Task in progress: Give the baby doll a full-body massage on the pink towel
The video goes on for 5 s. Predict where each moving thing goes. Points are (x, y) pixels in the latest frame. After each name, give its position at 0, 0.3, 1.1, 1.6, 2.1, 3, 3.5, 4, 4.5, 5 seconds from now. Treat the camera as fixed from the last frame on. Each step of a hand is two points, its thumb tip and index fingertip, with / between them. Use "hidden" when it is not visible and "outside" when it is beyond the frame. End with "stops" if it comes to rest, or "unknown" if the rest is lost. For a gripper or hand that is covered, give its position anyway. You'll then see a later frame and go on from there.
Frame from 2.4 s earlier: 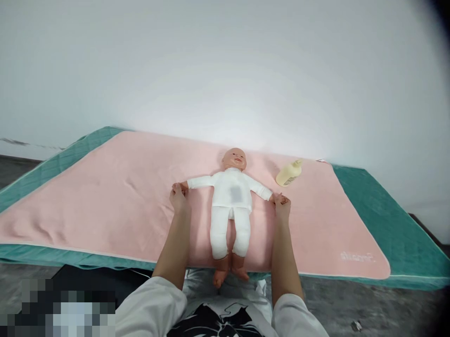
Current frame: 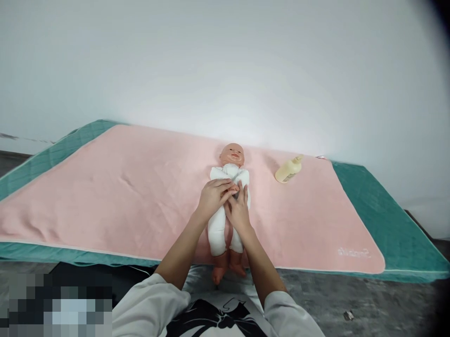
left hand: (236, 191)/(236, 186) (229, 188)/(226, 177) unknown
right hand: (226, 200)/(224, 189) (231, 200)/(231, 188) (277, 190)/(282, 190) (276, 184)/(278, 180) (229, 199)/(227, 189) (233, 202)/(233, 190) (277, 187)/(278, 186) (274, 189)/(278, 187) (253, 189)/(256, 179) (237, 195)/(240, 183)

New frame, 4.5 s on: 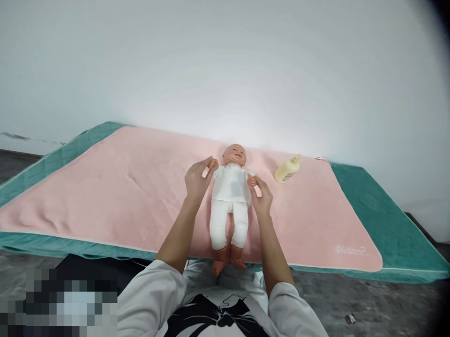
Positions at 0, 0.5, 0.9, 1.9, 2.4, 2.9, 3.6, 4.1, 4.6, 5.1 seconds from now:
left hand: (212, 167)/(211, 159) (236, 184)/(240, 183) (238, 190)/(243, 187) (184, 170)/(181, 166) (181, 176)/(179, 176) (219, 173)/(215, 167) (236, 188)/(237, 180) (235, 189)/(236, 181) (204, 173)/(206, 168) (191, 178)/(184, 177)
right hand: (253, 187)/(255, 178) (237, 193)/(240, 181) (236, 195)/(241, 176) (270, 185)/(278, 180) (274, 190)/(277, 185) (246, 187)/(247, 178) (229, 198)/(225, 192) (229, 198)/(223, 189) (241, 193)/(242, 183) (279, 187)/(278, 186)

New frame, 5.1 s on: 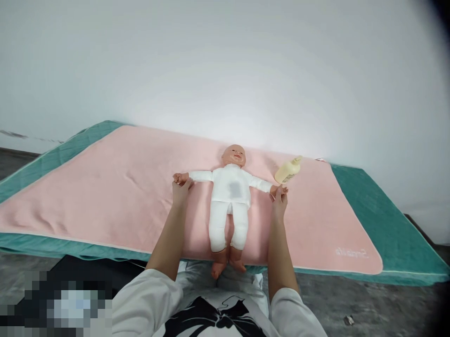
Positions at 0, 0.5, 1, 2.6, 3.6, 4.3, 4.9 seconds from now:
left hand: (191, 178)/(184, 178) (186, 181)/(183, 179) (185, 176)/(183, 176) (212, 155)/(209, 156) (200, 205)/(202, 199) (204, 163)/(200, 156) (214, 158)/(210, 163)
right hand: (280, 188)/(278, 187) (278, 192)/(277, 192) (276, 190)/(280, 189) (259, 164)/(264, 161) (262, 216)/(255, 204) (267, 165)/(275, 161) (252, 166)/(255, 166)

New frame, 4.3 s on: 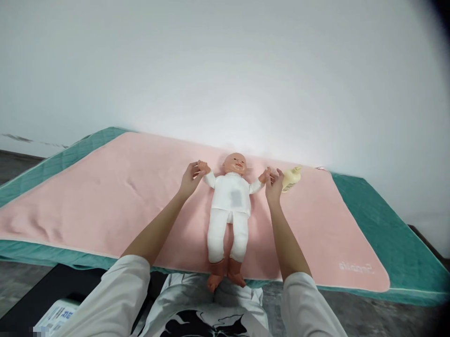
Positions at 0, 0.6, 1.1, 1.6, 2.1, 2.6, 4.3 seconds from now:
left hand: (204, 171)/(201, 163) (215, 165)/(211, 170) (216, 165)/(210, 161) (207, 201)/(209, 197) (199, 210)/(208, 206) (200, 211)/(208, 204) (216, 165)/(213, 166)
right hand: (268, 174)/(276, 169) (253, 173)/(255, 173) (258, 172)/(268, 166) (263, 215)/(262, 204) (257, 225)/(252, 213) (267, 213)/(270, 200) unknown

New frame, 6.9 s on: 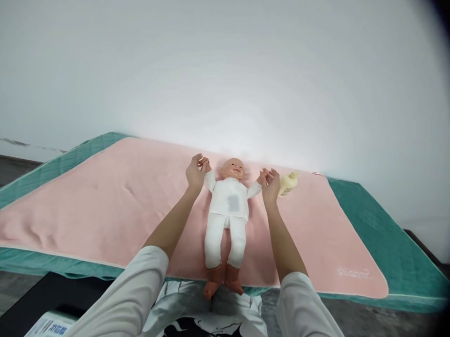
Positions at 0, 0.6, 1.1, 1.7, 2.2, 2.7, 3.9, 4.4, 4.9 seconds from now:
left hand: (205, 162)/(201, 154) (216, 174)/(213, 163) (212, 167)/(203, 155) (199, 209)/(203, 206) (201, 216)/(205, 215) (198, 217)/(203, 212) (211, 277)/(221, 267) (207, 272)/(223, 261) (210, 278)/(218, 260)

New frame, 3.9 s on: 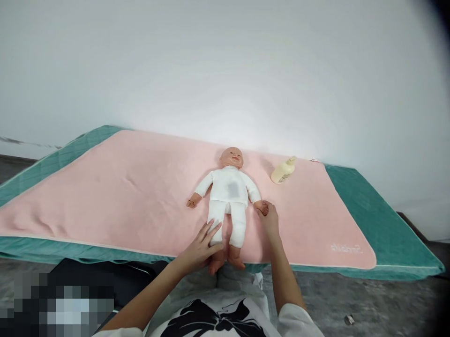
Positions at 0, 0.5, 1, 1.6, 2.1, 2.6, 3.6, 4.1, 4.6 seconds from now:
left hand: (214, 257)/(223, 248) (210, 253)/(224, 242) (214, 258)/(220, 242) (211, 266)/(218, 248) unknown

